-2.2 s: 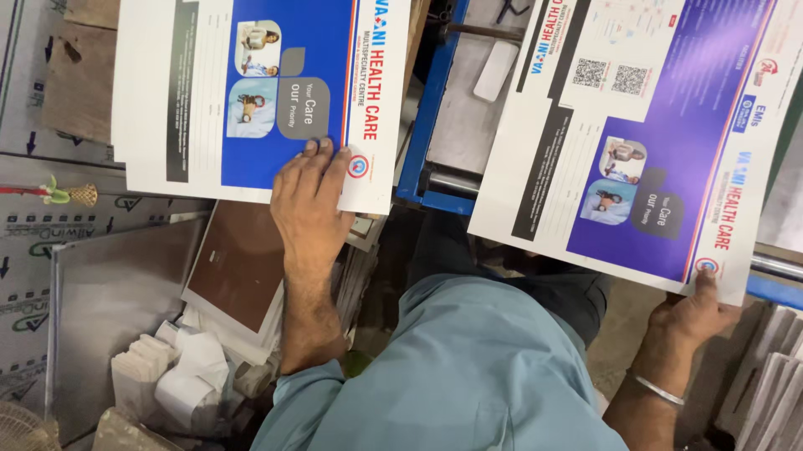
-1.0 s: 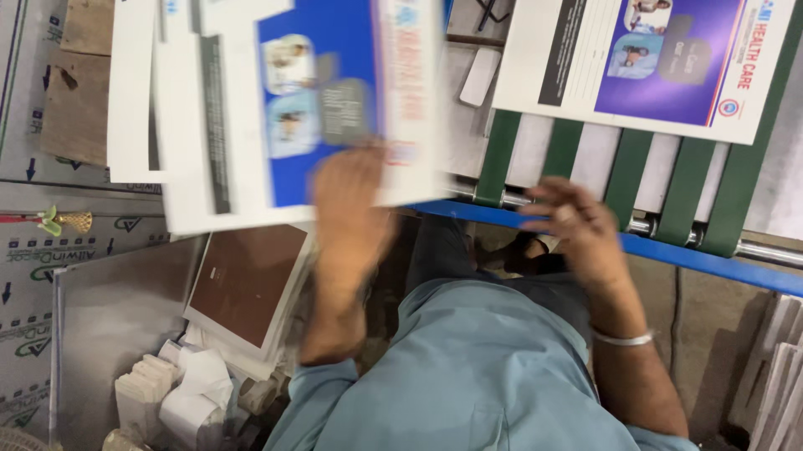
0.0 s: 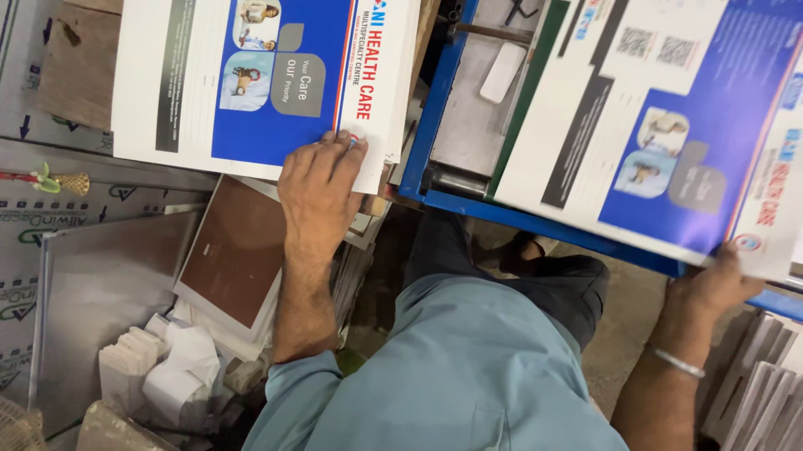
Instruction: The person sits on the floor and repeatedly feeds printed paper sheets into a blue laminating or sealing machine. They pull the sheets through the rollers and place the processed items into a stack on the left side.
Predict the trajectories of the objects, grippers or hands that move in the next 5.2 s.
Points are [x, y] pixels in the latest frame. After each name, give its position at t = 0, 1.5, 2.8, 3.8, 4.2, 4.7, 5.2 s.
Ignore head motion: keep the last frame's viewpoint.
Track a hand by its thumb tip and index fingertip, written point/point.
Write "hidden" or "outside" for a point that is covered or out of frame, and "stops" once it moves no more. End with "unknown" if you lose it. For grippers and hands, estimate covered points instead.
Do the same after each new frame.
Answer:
printed health care sheet: [671, 106] [648, 61] hidden hidden hidden hidden hidden
printed health care sheet: [257, 73] [229, 96] [648, 111] [661, 91] [694, 61] [694, 61] hidden
printed health care sheet: hidden hidden [255, 85] [261, 74] [256, 69] [438, 96] [656, 103]
left hand: [361, 172]/[362, 141] [317, 171]/[316, 128] [354, 168]/[353, 137] [351, 177]/[353, 147] [325, 180]/[320, 142] [517, 243]/[517, 183] [350, 167]/[348, 123]
right hand: [728, 243]/[757, 233] [687, 214]/[678, 205] [757, 238]/[765, 217] [740, 203]/[742, 191] [699, 223]/[696, 215] [547, 197]/[543, 171] [742, 207]/[768, 193]

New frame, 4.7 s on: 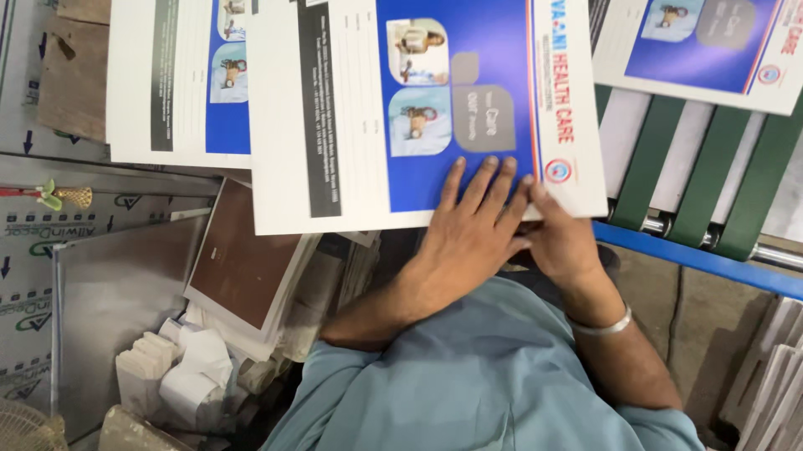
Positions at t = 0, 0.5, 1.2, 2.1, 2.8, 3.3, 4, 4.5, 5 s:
printed health care sheet: [424, 94] [646, 92] [644, 109] [666, 51] [666, 51] hidden hidden hidden hidden
printed health care sheet: [182, 75] [182, 75] [182, 75] [252, 84] [427, 98] [651, 84] [644, 109] [640, 82] [660, 49]
printed health care sheet: hidden hidden hidden hidden [250, 76] [250, 76] [250, 76] [246, 83] [228, 82]
left hand: [515, 237]/[513, 177] [347, 168]/[344, 125] [346, 174]/[348, 140] [350, 186]/[343, 146] [490, 242]/[486, 179] [343, 165]/[347, 128] [343, 171]/[348, 139] [347, 166]/[345, 139] [302, 153]/[300, 119]
right hand: [544, 190]/[540, 166] [745, 194]/[771, 178] [690, 265]/[716, 248] [701, 200]/[693, 190] [571, 176]/[565, 156] [766, 191]/[769, 174] [714, 259]/[726, 240] [727, 196]/[728, 186] [631, 203]/[620, 189]

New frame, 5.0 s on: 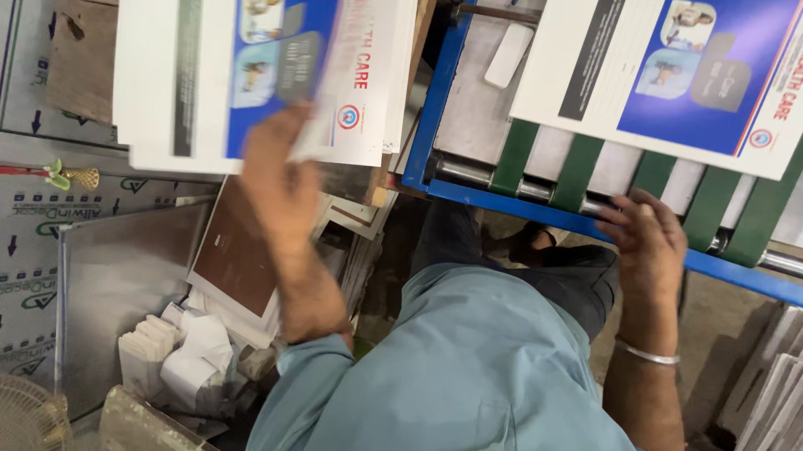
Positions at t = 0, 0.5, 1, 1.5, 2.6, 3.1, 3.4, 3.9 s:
printed health care sheet: [245, 69] [485, 101] [664, 96] [645, 120] [693, 45] [693, 45] [693, 45] hidden
printed health care sheet: [370, 75] [370, 75] [370, 75] [370, 75] [246, 72] [410, 89] [574, 107] [681, 119]
left hand: [316, 144]/[315, 109] [453, 216]/[440, 157] [357, 158]/[359, 122] [351, 154]/[352, 124] [311, 159]/[317, 116] [504, 241]/[503, 172] [402, 187]/[383, 131] [351, 149]/[354, 122]
right hand: [643, 208]/[632, 194] [617, 181]/[631, 155] [773, 216]/[795, 206] [707, 276]/[733, 259] [681, 208]/[671, 197] [554, 188]/[540, 172] [725, 190]/[733, 167] [780, 270]/[792, 256]

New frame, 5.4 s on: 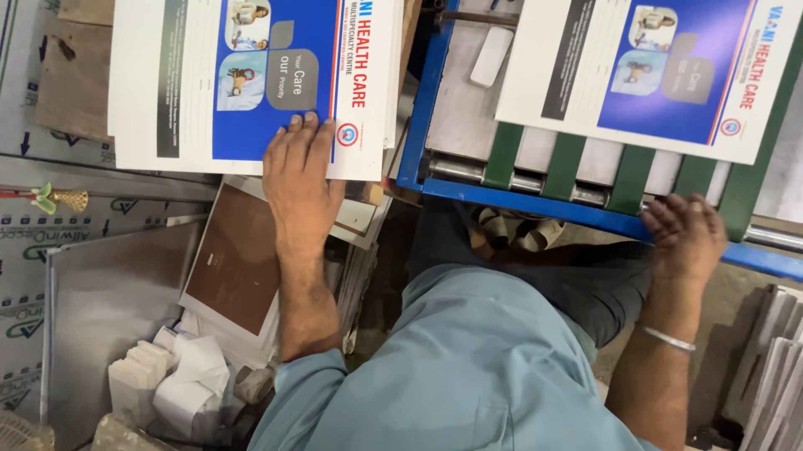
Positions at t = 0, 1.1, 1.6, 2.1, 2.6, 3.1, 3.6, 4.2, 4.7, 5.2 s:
printed health care sheet: [253, 73] [620, 78] [638, 123] [645, 78] [645, 42] [645, 42] [645, 42] hidden hidden hidden
printed health care sheet: hidden [252, 66] [252, 66] [252, 66] [250, 74] [348, 88] [579, 90] [636, 108] [640, 88] [651, 61]
left hand: [340, 157]/[330, 119] [356, 151]/[340, 108] [340, 151]/[338, 120] [344, 152]/[344, 129] [342, 161]/[339, 128] [448, 195]/[448, 144] [377, 168]/[359, 119] [336, 152]/[338, 116] [339, 154]/[337, 125] [344, 154]/[337, 131]
right hand: [699, 204]/[696, 196] [732, 173]/[754, 156] [707, 263]/[724, 249] [727, 196]/[737, 183] [721, 183]/[711, 178] [540, 203]/[525, 171] [692, 171]/[711, 145] [710, 250]/[731, 234] [720, 221]/[733, 205] [725, 179]/[715, 171]

